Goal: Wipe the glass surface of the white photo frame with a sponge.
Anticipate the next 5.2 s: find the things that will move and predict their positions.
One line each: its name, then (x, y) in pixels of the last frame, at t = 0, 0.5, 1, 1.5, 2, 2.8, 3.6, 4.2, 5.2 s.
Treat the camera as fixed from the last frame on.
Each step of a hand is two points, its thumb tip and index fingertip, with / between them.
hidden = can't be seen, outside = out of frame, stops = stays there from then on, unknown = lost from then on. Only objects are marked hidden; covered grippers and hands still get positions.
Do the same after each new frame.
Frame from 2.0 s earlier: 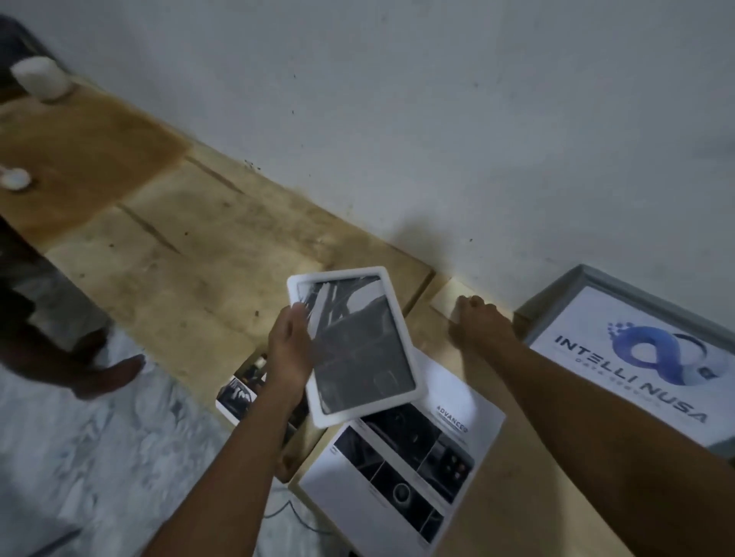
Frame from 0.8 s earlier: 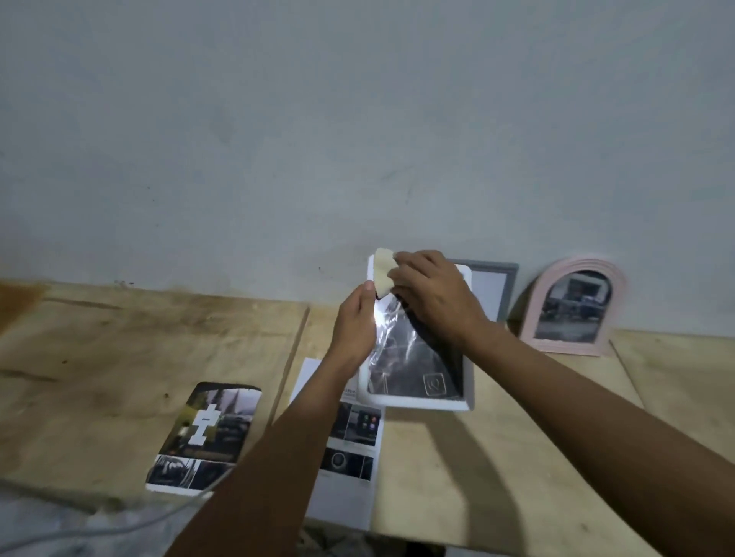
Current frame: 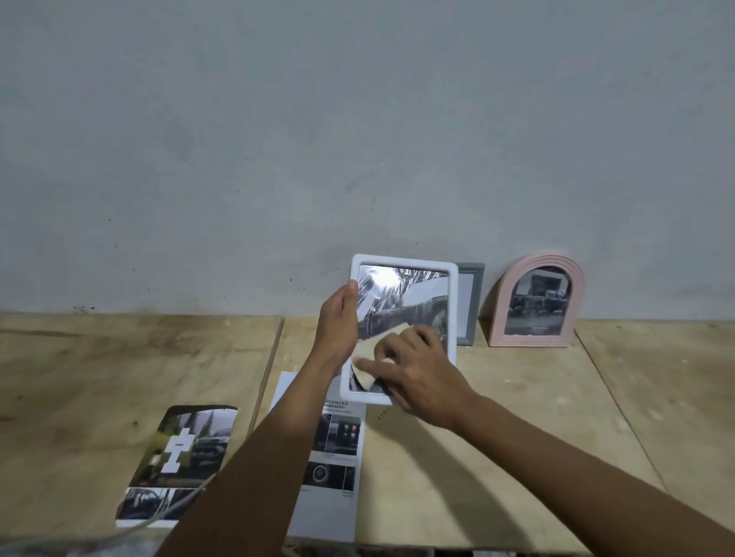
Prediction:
white photo frame: (401, 331) (393, 344) (388, 352) (381, 348) (391, 348) (401, 341) (393, 334) (389, 324) (369, 321)
beige sponge cloth: (374, 353) (376, 391) (404, 314) (393, 404) (425, 315) (437, 287) (437, 331) (367, 372) (398, 374)
left hand: (354, 278)/(369, 284) (357, 297)/(366, 311) (349, 304)/(343, 333) (341, 302)/(338, 332) (350, 300)/(345, 332) (356, 293)/(352, 326) (349, 318)/(357, 319) (345, 304)/(354, 330) (330, 302)/(334, 332)
right hand: (379, 374)/(359, 359) (392, 394)/(369, 386) (413, 334)/(398, 315) (407, 413)/(389, 406) (443, 338)/(427, 315) (445, 305)/(437, 294) (446, 349)/(432, 337) (376, 384)/(361, 371) (407, 377)/(401, 369)

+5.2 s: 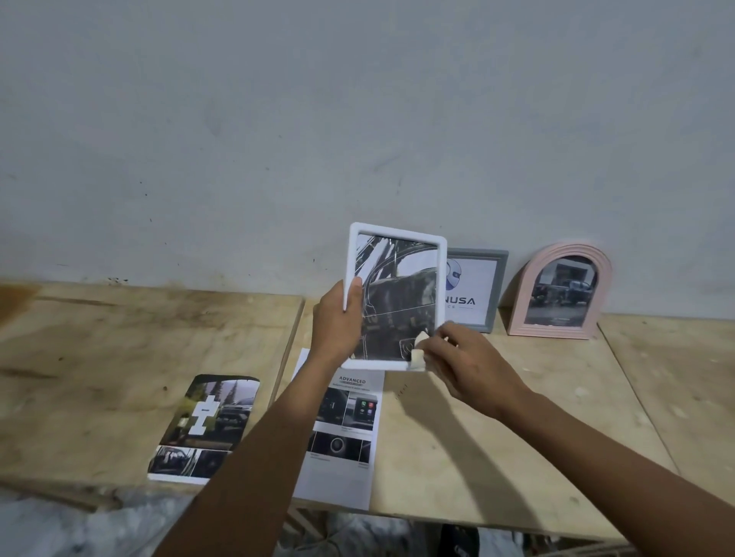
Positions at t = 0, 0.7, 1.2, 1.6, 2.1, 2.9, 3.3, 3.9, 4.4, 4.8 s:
white photo frame: (394, 297) (404, 303) (401, 317) (398, 320) (397, 324) (409, 324) (408, 327) (419, 331) (414, 321) (414, 321)
beige sponge cloth: (419, 350) (383, 358) (388, 381) (416, 370) (384, 382) (386, 339) (433, 337) (441, 357) (396, 348) (398, 348)
left hand: (356, 277)/(358, 306) (363, 281)/(371, 305) (364, 292)/(365, 321) (360, 293)/(364, 320) (355, 296)/(358, 324) (361, 303)/(368, 331) (364, 306)/(370, 333) (375, 306)/(380, 336) (366, 295)/(379, 323) (368, 294)/(378, 324)
right hand: (428, 353)/(422, 345) (385, 370)/(375, 350) (391, 383)/(381, 370) (425, 371)/(411, 353) (399, 388)/(387, 373) (391, 338)/(403, 348) (430, 311)/(440, 317) (442, 327)/(449, 332) (391, 350)/(395, 315) (379, 372)/(386, 330)

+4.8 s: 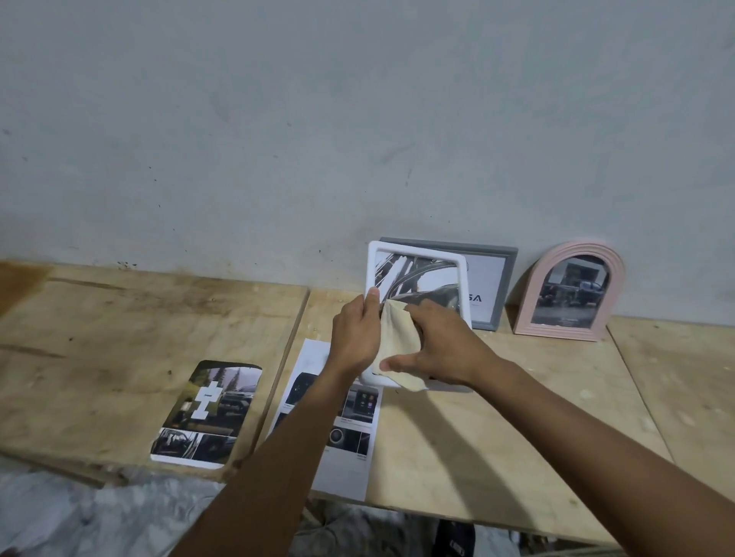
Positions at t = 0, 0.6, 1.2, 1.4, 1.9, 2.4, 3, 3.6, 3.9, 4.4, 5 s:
white photo frame: (417, 316) (412, 329) (421, 333) (432, 308) (402, 313) (419, 319) (428, 336) (412, 335) (420, 334) (437, 336) (435, 360)
beige sponge cloth: (400, 342) (439, 362) (460, 347) (459, 336) (426, 351) (413, 369) (380, 364) (438, 381) (467, 384) (404, 367) (461, 350)
left hand: (371, 287)/(380, 317) (372, 296)/(376, 329) (390, 293)/(385, 329) (377, 281)/(388, 290) (337, 298)/(356, 306) (352, 287)/(366, 315) (360, 303)/(383, 318) (354, 297)/(357, 317) (362, 298)/(361, 331) (379, 297)/(380, 331) (392, 295)/(399, 317)
right hand: (379, 366)/(388, 324) (424, 385)/(441, 345) (445, 360)/(481, 329) (440, 339)/(480, 326) (431, 337)/(442, 345) (410, 363)/(418, 351) (380, 372)/(377, 358) (445, 387)/(427, 376) (478, 386)/(460, 377) (415, 369)/(394, 362) (453, 344)/(459, 338)

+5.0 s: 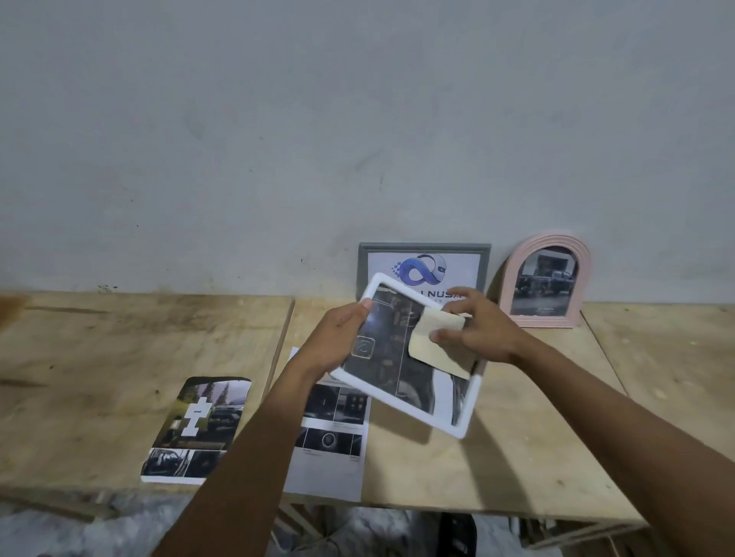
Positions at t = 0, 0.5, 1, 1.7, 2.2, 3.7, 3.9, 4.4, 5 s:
white photo frame: (416, 354) (412, 318) (420, 318) (406, 320) (401, 328) (422, 329) (407, 336) (405, 345) (376, 333)
beige sponge cloth: (440, 342) (435, 334) (393, 366) (381, 365) (433, 386) (410, 316) (416, 332) (390, 363) (460, 420)
left hand: (369, 295)/(380, 316) (364, 315)/(378, 321) (372, 315)/(389, 324) (360, 311)/(379, 319) (357, 314)/(369, 316) (360, 289)/(371, 319) (349, 298)/(362, 323) (351, 307)/(359, 337) (333, 297)/(343, 311)
right hand: (432, 337)/(437, 331) (437, 323)/(437, 321) (409, 374)/(379, 345) (377, 386)/(367, 359) (441, 409)/(421, 377) (422, 330)/(411, 305) (438, 356)/(420, 318) (406, 381)/(386, 350) (465, 412)/(470, 405)

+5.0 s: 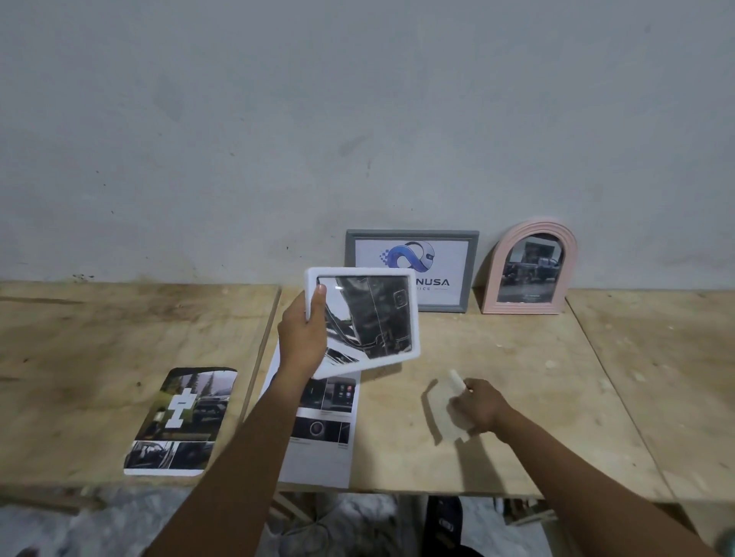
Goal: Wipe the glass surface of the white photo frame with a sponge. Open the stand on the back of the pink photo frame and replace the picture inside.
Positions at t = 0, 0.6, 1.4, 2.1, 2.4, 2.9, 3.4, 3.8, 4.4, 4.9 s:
white photo frame: (363, 322) (438, 344) (648, 344) (660, 332) stops
beige sponge cloth: (448, 407) (444, 421) stops
pink arched photo frame: (529, 268) (529, 268) (529, 268) (529, 268) (529, 268) (529, 268) (533, 268) (521, 274) (513, 271) (477, 251)
left hand: (319, 285)/(330, 299) (432, 270)/(419, 286) (612, 330)/(628, 335) (629, 319)/(630, 321) (632, 321)/(631, 322) (580, 292)/(584, 294) (519, 236)/(507, 234) (505, 250)/(500, 246) (481, 238)/(481, 236) (486, 225)/(480, 243)
right hand: (453, 398)/(458, 392) (473, 322)/(468, 320) (686, 358)/(678, 356) (693, 351)/(696, 367) (687, 361)/(690, 366) (654, 383)/(652, 398) (585, 256)/(588, 249) (573, 262)/(573, 255) (571, 241)/(572, 241) (525, 267)/(521, 261)

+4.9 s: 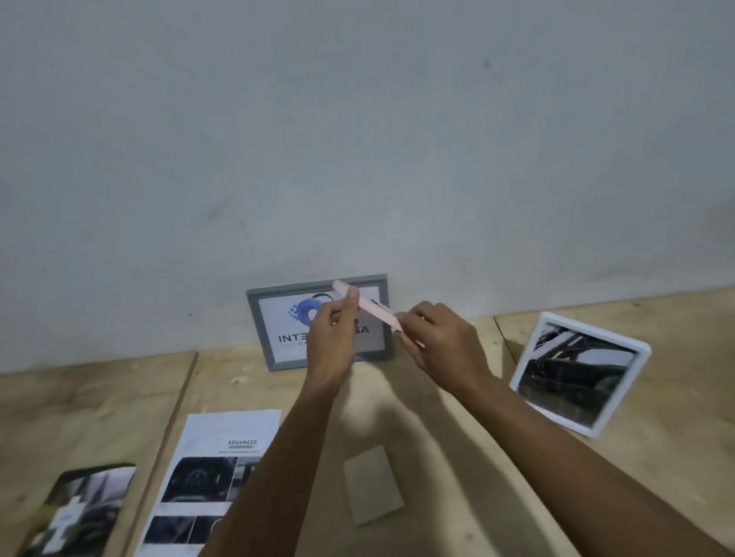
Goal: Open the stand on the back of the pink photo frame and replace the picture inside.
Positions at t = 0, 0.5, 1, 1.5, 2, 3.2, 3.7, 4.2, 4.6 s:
pink arched photo frame: (370, 306) (388, 374) (401, 425) (401, 400) (409, 418) (407, 438) stops
left hand: (351, 290)/(357, 306) (324, 363)/(333, 376) (335, 355)/(346, 375) (342, 363)/(363, 370) (358, 375)/(381, 386) (364, 378)/(378, 400) (365, 383)/(369, 411) (362, 402)/(372, 409) (356, 404)/(370, 427)
right hand: (403, 329)/(401, 321) (346, 416)/(347, 404) (425, 386)/(423, 352) (436, 370)/(439, 343) (445, 387)/(446, 365) (363, 409)/(401, 384) stops

